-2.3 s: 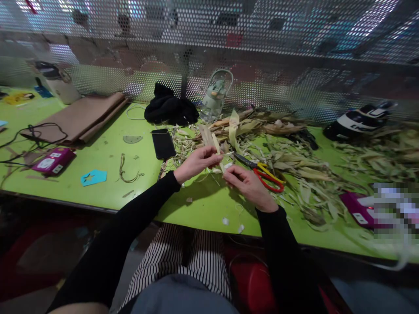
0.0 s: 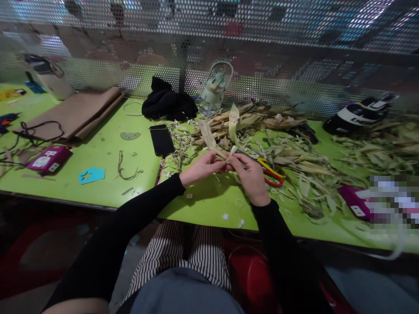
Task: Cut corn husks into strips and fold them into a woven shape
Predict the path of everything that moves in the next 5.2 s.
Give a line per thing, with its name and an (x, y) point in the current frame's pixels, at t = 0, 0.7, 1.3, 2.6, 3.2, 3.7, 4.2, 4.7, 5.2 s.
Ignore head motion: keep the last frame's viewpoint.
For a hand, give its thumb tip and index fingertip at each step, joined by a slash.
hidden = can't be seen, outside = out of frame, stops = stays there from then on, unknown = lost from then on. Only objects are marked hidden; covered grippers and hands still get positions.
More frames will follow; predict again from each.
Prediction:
left hand: (230, 162)/(229, 160) (225, 157)/(227, 162) (224, 160)/(221, 160) (228, 160)/(227, 155) (225, 156)/(220, 157) (216, 157)/(225, 157) (230, 157)/(227, 165) (229, 154)/(224, 155) (227, 157)/(221, 159)
right hand: (228, 156)/(226, 157) (236, 154)/(236, 158) (221, 162)/(223, 159) (228, 159)/(229, 156) (224, 162)/(223, 171) (234, 156)/(226, 162) (230, 155)/(230, 162) (220, 163)/(222, 159) (222, 164)/(224, 167)

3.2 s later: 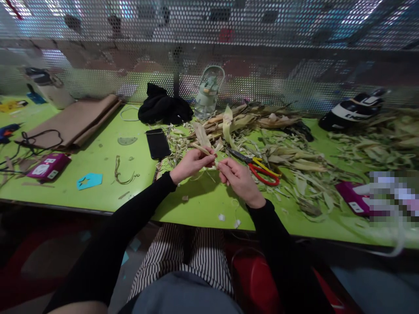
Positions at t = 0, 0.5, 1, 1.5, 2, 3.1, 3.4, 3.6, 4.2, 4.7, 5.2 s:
woven corn husk strips: (216, 160) (218, 159) (221, 161) (217, 159) (219, 162) (222, 162) stops
left hand: (219, 157)/(214, 158) (211, 158)/(219, 158) (223, 158)/(221, 165) (222, 155)/(218, 156) (220, 158)/(215, 160) (225, 165)/(219, 161) (223, 165)/(221, 162) (223, 168)/(224, 164) (223, 163)/(220, 157) (221, 162)/(217, 164) (224, 163)/(222, 163)
right hand: (217, 163)/(218, 172) (227, 156)/(221, 163) (223, 156)/(224, 163) (213, 164)/(216, 160) (215, 165)/(218, 167) (223, 161)/(227, 156) (224, 161)/(228, 155) (228, 160)/(230, 155) (217, 167)/(219, 160) (225, 160)/(224, 159) (225, 160)/(227, 165)

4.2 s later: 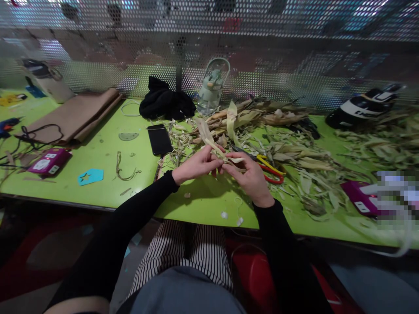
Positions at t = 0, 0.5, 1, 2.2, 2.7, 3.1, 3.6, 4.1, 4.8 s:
right hand: (221, 164)/(223, 157) (229, 158)/(229, 156) (230, 158)/(232, 162) (235, 152)/(231, 155) (226, 159)/(227, 166) (225, 160)/(224, 170) (226, 155)/(225, 162) (229, 155)/(230, 161) (232, 153)/(228, 161)

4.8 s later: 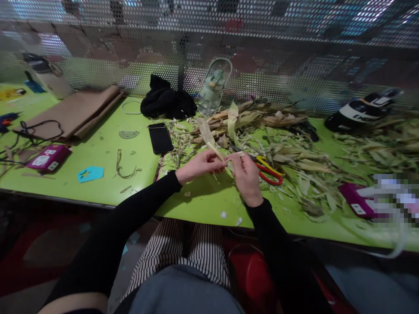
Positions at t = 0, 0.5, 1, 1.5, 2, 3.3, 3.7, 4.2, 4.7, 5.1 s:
woven corn husk strips: (227, 160) (226, 155) (222, 156) (222, 160) (217, 153) (223, 154) (222, 157) (221, 159) stops
left hand: (228, 162)/(225, 161) (218, 157)/(224, 154) (225, 168)/(233, 162) (222, 156)/(224, 153) (216, 147)/(217, 148) (221, 153)/(220, 152) (220, 164)/(220, 161) (226, 167)/(222, 168) (224, 166)/(226, 169) (221, 161)/(223, 161)
right hand: (232, 153)/(228, 161) (239, 152)/(238, 151) (225, 160)/(223, 154) (224, 165)/(217, 161) (220, 168)/(210, 159) (226, 157)/(227, 156) (221, 162)/(221, 160) (224, 161)/(230, 154) (225, 160)/(224, 159) (223, 163)/(218, 161)

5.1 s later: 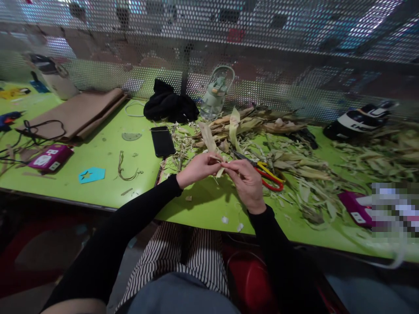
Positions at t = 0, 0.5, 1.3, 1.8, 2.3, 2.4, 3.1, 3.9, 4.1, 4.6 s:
left hand: (223, 165)/(225, 166) (227, 168)/(230, 170) (225, 174)/(228, 178) (227, 175)/(226, 180) (227, 169)/(226, 175) (224, 168)/(226, 174) (219, 166)/(225, 170) (222, 168)/(224, 166) (224, 170)/(226, 169) (223, 167)/(222, 164)
right hand: (225, 168)/(220, 165) (228, 165)/(228, 156) (228, 167)/(221, 165) (224, 170)/(222, 171) (230, 168)/(228, 167) (228, 170)/(225, 168) (226, 168)/(222, 167) (227, 170)/(221, 167) (227, 169)/(223, 169) (230, 167)/(226, 166)

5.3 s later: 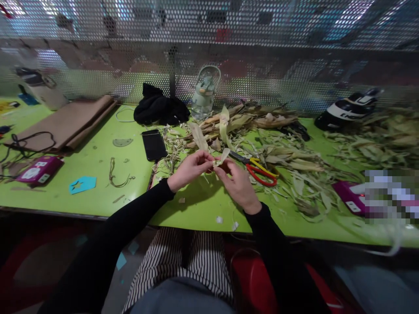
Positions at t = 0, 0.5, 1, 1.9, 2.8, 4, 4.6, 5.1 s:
woven corn husk strips: (217, 162) (215, 162) (217, 163) (221, 162) (224, 170) (221, 164) (217, 165) (222, 166)
left hand: (215, 162)/(213, 162) (213, 163)/(212, 161) (213, 164)/(213, 163) (215, 161)/(210, 162) (224, 176)/(221, 168) (223, 169)/(219, 161) (214, 156)/(211, 162) (217, 175)/(218, 168)
right hand: (215, 168)/(214, 160) (220, 165)/(218, 161) (220, 166)/(220, 163) (227, 160)/(226, 160) (225, 163)/(230, 162) (224, 159)/(222, 165) (223, 162)/(224, 166) (230, 159)/(230, 164)

